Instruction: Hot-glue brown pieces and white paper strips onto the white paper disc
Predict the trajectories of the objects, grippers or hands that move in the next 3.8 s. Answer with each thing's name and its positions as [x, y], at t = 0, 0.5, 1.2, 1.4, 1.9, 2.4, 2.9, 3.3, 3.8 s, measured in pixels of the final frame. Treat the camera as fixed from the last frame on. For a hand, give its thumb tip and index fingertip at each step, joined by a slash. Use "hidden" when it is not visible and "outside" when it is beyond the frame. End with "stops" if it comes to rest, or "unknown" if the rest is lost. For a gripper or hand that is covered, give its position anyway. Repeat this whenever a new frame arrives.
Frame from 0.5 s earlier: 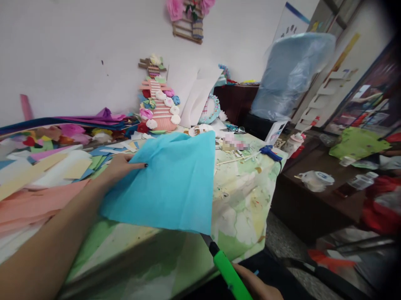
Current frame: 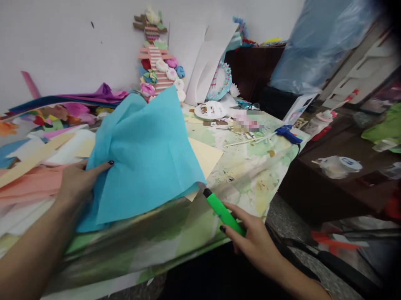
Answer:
large turquoise paper sheet: [144, 160] [144, 180] [148, 161] stops
green utility knife: [221, 210] [230, 202] [233, 198] [232, 197] [239, 196] [237, 194] [235, 194] [234, 191] [231, 188]
left hand: [123, 160]/[113, 161] [142, 155]/[119, 138] [214, 160]/[209, 149] [216, 162]/[207, 148] [218, 163]/[206, 148] [215, 161]/[207, 149] [209, 158]/[205, 148] stops
right hand: [233, 223]/[227, 203] [244, 211]/[236, 193] [248, 208]/[240, 188] [247, 206]/[239, 187] [255, 205]/[247, 186] [254, 203]/[246, 185] [250, 203]/[243, 184] [249, 199]/[242, 182] [244, 195]/[238, 178]

